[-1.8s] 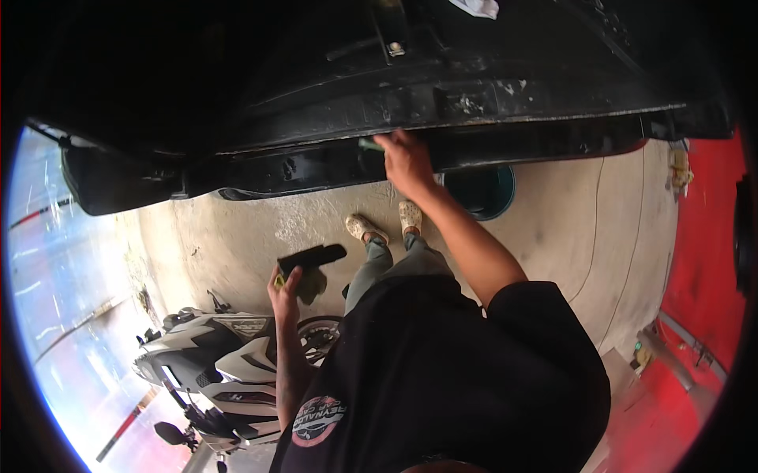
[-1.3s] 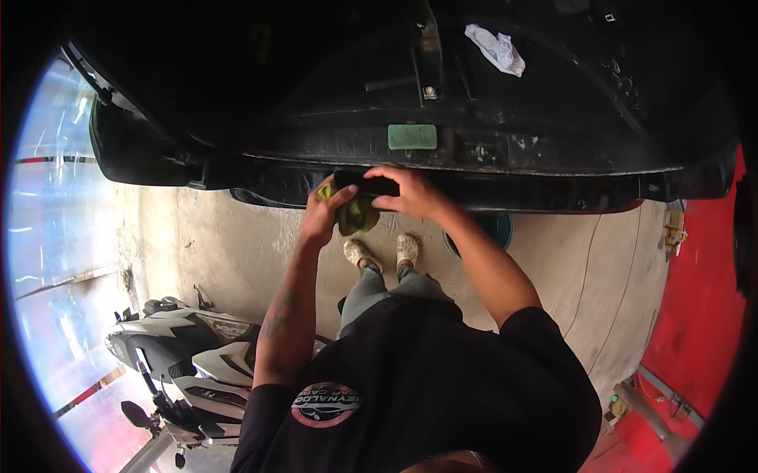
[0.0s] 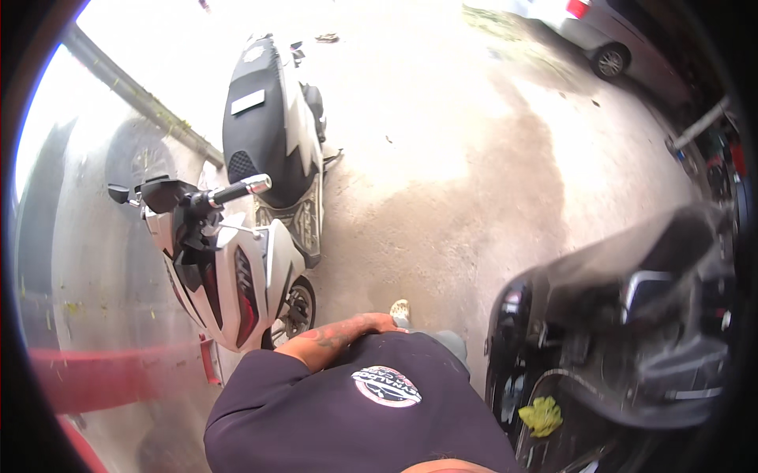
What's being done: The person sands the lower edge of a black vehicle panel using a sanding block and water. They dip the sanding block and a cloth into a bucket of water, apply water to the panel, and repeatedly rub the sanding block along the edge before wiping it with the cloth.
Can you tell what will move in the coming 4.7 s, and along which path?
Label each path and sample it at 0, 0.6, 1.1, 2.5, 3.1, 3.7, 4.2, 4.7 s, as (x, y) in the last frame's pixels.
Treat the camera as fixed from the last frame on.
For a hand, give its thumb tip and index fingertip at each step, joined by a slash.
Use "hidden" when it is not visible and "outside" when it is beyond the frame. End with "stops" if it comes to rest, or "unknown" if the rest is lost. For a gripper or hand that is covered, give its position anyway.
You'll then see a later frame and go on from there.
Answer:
left hand: (408, 333)/(393, 328) (369, 164)/(360, 167) (236, 151)/(229, 158) (241, 127)/(238, 126) stops
right hand: (472, 385)/(474, 380) (459, 221)/(454, 217) (285, 101)/(278, 81) (359, 95)/(375, 101) (275, 97)/(266, 96) (268, 101)/(256, 100) (258, 111)/(246, 112) (261, 104)/(250, 106)

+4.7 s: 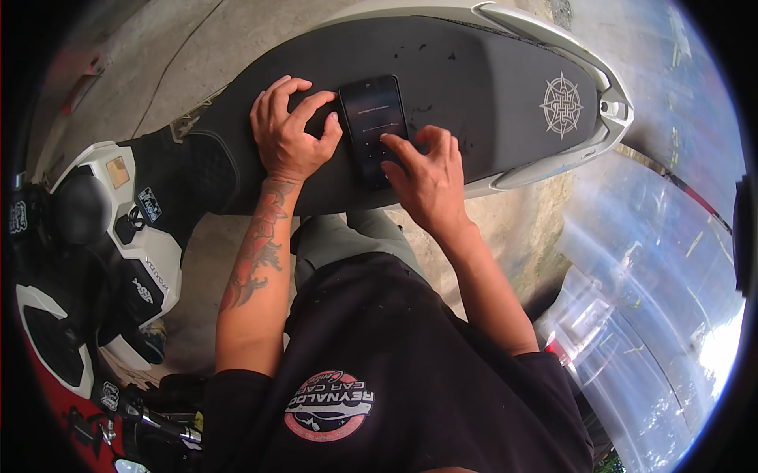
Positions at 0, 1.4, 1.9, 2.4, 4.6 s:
right hand: (390, 165)/(388, 135) (422, 160)/(428, 132) (404, 142)/(406, 113) (405, 142)/(409, 113) (409, 121)/(394, 99)

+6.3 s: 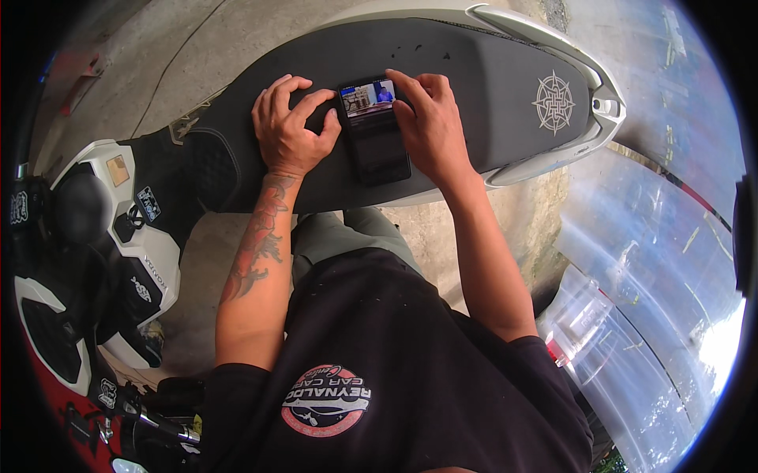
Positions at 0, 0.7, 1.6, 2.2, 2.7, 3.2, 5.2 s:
right hand: (402, 101)/(392, 71) (393, 100)/(383, 70) (397, 99)/(385, 70) (397, 98)/(383, 70) (397, 103)/(382, 75) (401, 104)/(389, 86) (409, 150)/(396, 138)

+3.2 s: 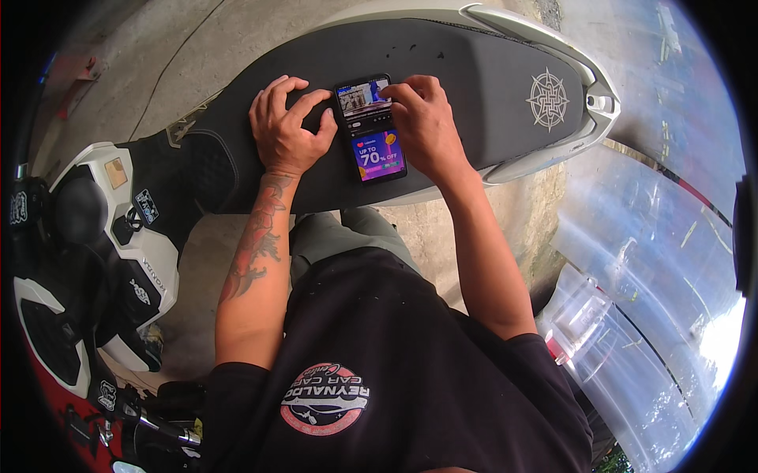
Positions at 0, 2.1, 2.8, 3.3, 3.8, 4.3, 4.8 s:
right hand: (396, 104)/(384, 86) (404, 149)/(391, 137) (403, 149)/(390, 135) (404, 147)/(390, 134) (405, 146)/(391, 133) stops

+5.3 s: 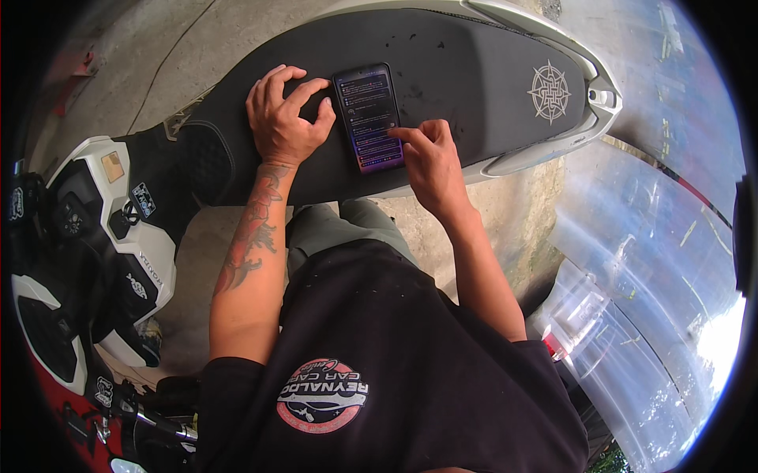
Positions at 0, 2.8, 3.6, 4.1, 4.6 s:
right hand: (409, 142)/(394, 128) (403, 161)/(390, 145) (410, 152)/(396, 121) unknown

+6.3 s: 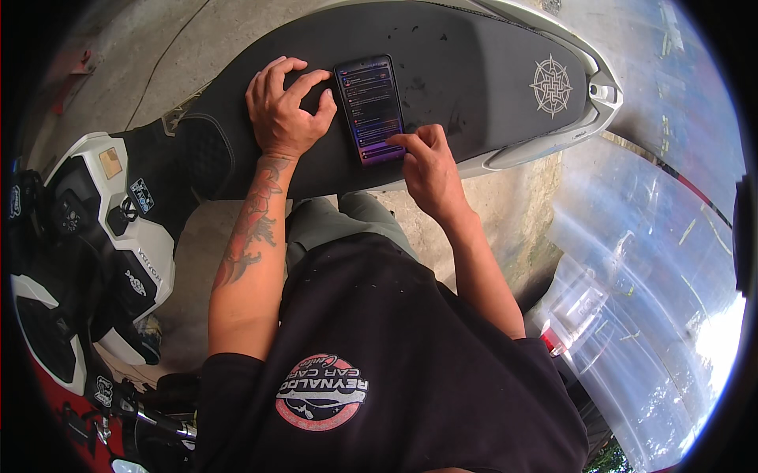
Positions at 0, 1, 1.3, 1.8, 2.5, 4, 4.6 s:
left hand: (325, 89)/(325, 73) (323, 89)/(324, 71) (324, 89)/(326, 73) (324, 89)/(324, 72) (324, 89)/(324, 73) (316, 81)/(319, 65) (307, 270)/(301, 264)
right hand: (413, 156)/(393, 135) (414, 159)/(394, 143) (414, 159)/(394, 143) (413, 154)/(393, 134) (423, 151)/(402, 117) (415, 232)/(415, 222) (408, 203)/(406, 198)

